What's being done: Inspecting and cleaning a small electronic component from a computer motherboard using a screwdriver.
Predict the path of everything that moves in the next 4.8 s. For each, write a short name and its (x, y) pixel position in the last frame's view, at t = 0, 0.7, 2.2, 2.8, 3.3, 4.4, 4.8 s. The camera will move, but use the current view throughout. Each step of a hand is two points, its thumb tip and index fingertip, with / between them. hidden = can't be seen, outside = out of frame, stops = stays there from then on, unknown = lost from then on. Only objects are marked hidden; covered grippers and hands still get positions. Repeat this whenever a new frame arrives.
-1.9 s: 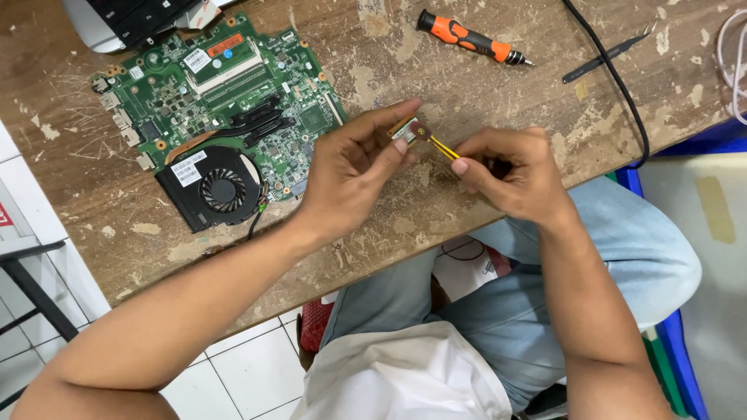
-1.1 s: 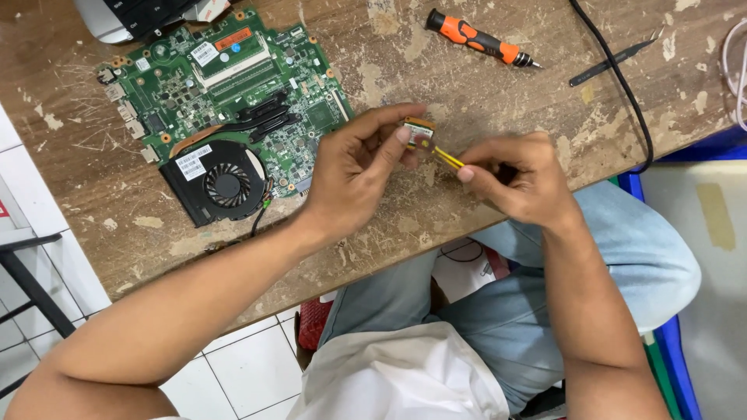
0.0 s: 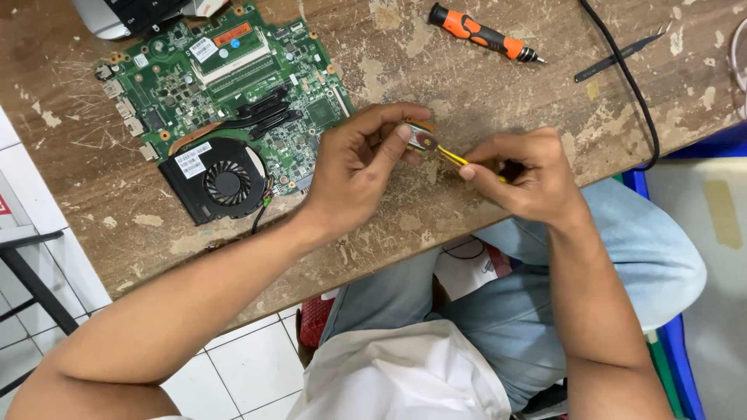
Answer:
small circuit card with white label: (418, 136) (419, 136) (434, 148) (435, 157) stops
yellow-handled cleaning brush: (455, 157) (446, 179) (462, 157) (460, 172) (464, 174) (465, 167) (456, 182)
left hand: (409, 133)/(426, 116) (411, 132)/(427, 117) (421, 152)/(434, 129) (421, 159)/(434, 142) stops
right hand: (458, 169)/(465, 172) (454, 189)/(462, 187) (473, 158)/(471, 152) (474, 178)/(470, 167) (478, 176)/(473, 166) (479, 173)/(475, 165) (474, 180)/(470, 171)

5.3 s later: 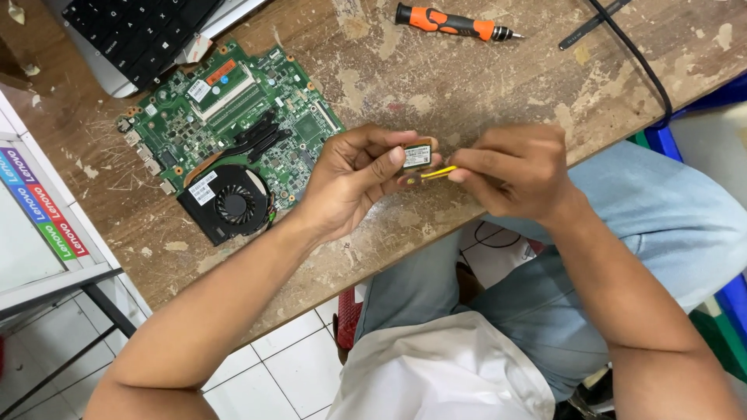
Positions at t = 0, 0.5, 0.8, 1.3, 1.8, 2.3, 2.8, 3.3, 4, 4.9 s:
yellow-handled cleaning brush: (440, 171) (448, 156) (453, 154) (455, 162) (451, 166) (458, 151) (455, 172) (451, 159) (443, 175) (449, 177)
right hand: (451, 169)/(453, 162) (459, 162)/(459, 153) (463, 160)/(463, 151) (466, 161)/(465, 149) (463, 165)/(464, 155) (470, 154)/(470, 147) (468, 169)/(466, 161) (463, 164)/(462, 155) (457, 173)/(458, 162) (461, 174)/(459, 163)

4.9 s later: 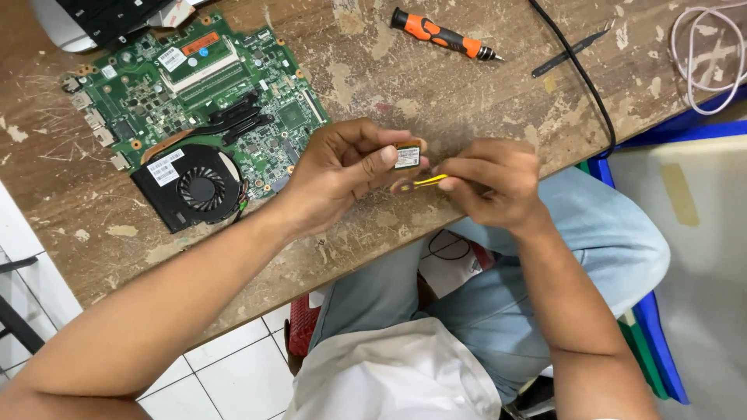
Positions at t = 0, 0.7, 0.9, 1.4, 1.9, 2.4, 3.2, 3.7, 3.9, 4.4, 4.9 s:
yellow-handled cleaning brush: (433, 180) (453, 143) (445, 156) (445, 155) (462, 136) (445, 146) (434, 175) (443, 153) (441, 168) (431, 176) (443, 151)
left hand: (395, 157)/(407, 141) (401, 164)/(401, 165) (403, 162)/(401, 163) (395, 153)/(398, 151) (389, 146)/(392, 146) (388, 145)/(396, 124) (392, 147)/(408, 128) stops
right hand: (446, 177)/(442, 167) (459, 148)/(461, 140) (453, 156)/(457, 148) (455, 152)/(458, 147) (463, 144)/(467, 139) (452, 151)/(455, 144) (448, 172)/(446, 161) (451, 159)/(451, 152) (447, 168)/(448, 158) (439, 175)/(441, 163) (450, 159)/(451, 153)

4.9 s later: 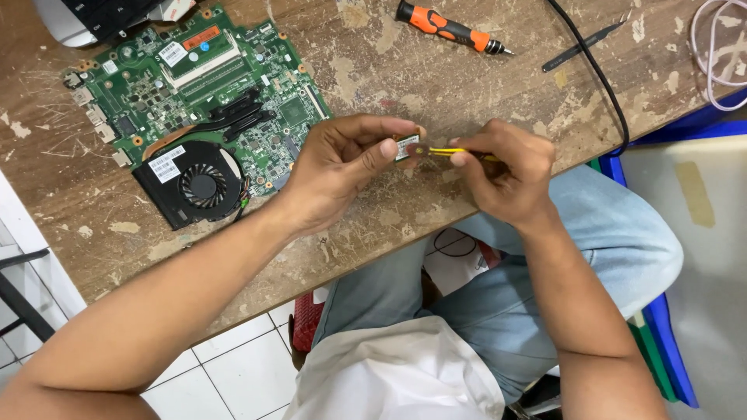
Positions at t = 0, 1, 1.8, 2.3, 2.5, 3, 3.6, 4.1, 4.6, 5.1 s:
small circuit card with white label: (406, 147) (407, 148) (408, 150) (410, 156) (406, 155) (413, 160) (408, 147) (409, 149) (420, 170) (399, 150)
yellow-handled cleaning brush: (448, 150) (448, 156) (446, 158) (466, 138) (452, 149) (447, 155) (459, 142) (447, 155) (461, 139) (453, 151)
left hand: (398, 150)/(412, 130) (394, 148)/(413, 127) (396, 151)/(416, 124) (397, 154)/(413, 141) (396, 153)/(403, 147) (400, 156)/(410, 150) (391, 149)/(396, 145) (390, 149)/(393, 145) (410, 180)/(405, 143) (399, 157)/(387, 125)
right hand: (455, 158)/(456, 153) (453, 161)/(455, 156) (455, 157)/(456, 150) (469, 145)/(472, 140) (462, 151)/(465, 145) (457, 155)/(461, 148) (466, 146)/(466, 143) (461, 152)/(465, 152) (467, 142)/(469, 139) (459, 154)/(461, 148)

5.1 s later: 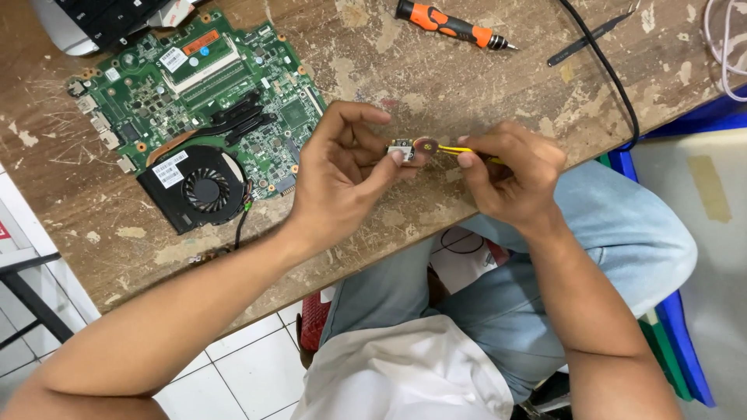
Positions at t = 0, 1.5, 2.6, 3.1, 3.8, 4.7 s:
yellow-handled cleaning brush: (456, 149) (454, 129) (449, 143) (436, 154) (434, 151) (435, 146)
left hand: (401, 157)/(388, 125) (397, 150)/(377, 125) (408, 163)/(384, 154) (415, 167)/(403, 139) (412, 164)/(396, 153) (411, 162)/(399, 147)
right hand: (463, 152)/(464, 146) (463, 135)/(467, 138) (460, 146)/(462, 146) (443, 160)/(445, 159) (439, 157)/(445, 158) (441, 152)/(447, 159)

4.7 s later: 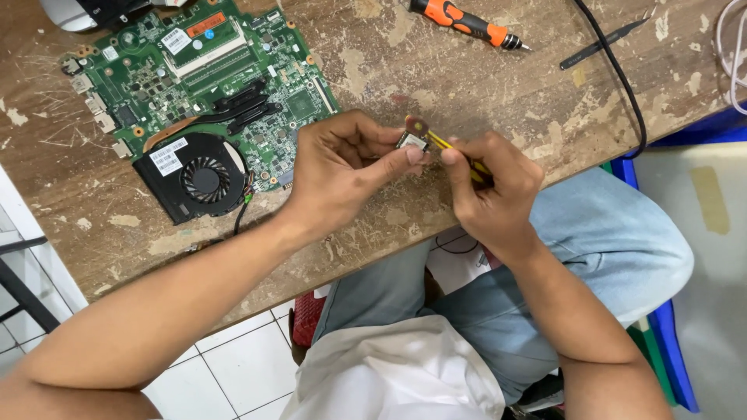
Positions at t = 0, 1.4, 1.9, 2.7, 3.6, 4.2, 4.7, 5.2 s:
small circuit card with white label: (413, 142) (408, 137) (418, 150) (410, 145) (407, 145) (400, 136) (390, 126) (392, 124)
left hand: (419, 159)/(407, 143) (412, 148)/(387, 149) (420, 160)/(398, 163) (412, 152)/(401, 120) (419, 158)/(394, 154) (410, 148)/(387, 146) (398, 138)/(374, 132) (402, 138)/(381, 127)
right hand: (448, 150)/(454, 158) (453, 151)/(458, 155) (453, 159)/(458, 153) (462, 159)/(465, 154) (452, 161)/(455, 157) (454, 155)/(458, 157) stops

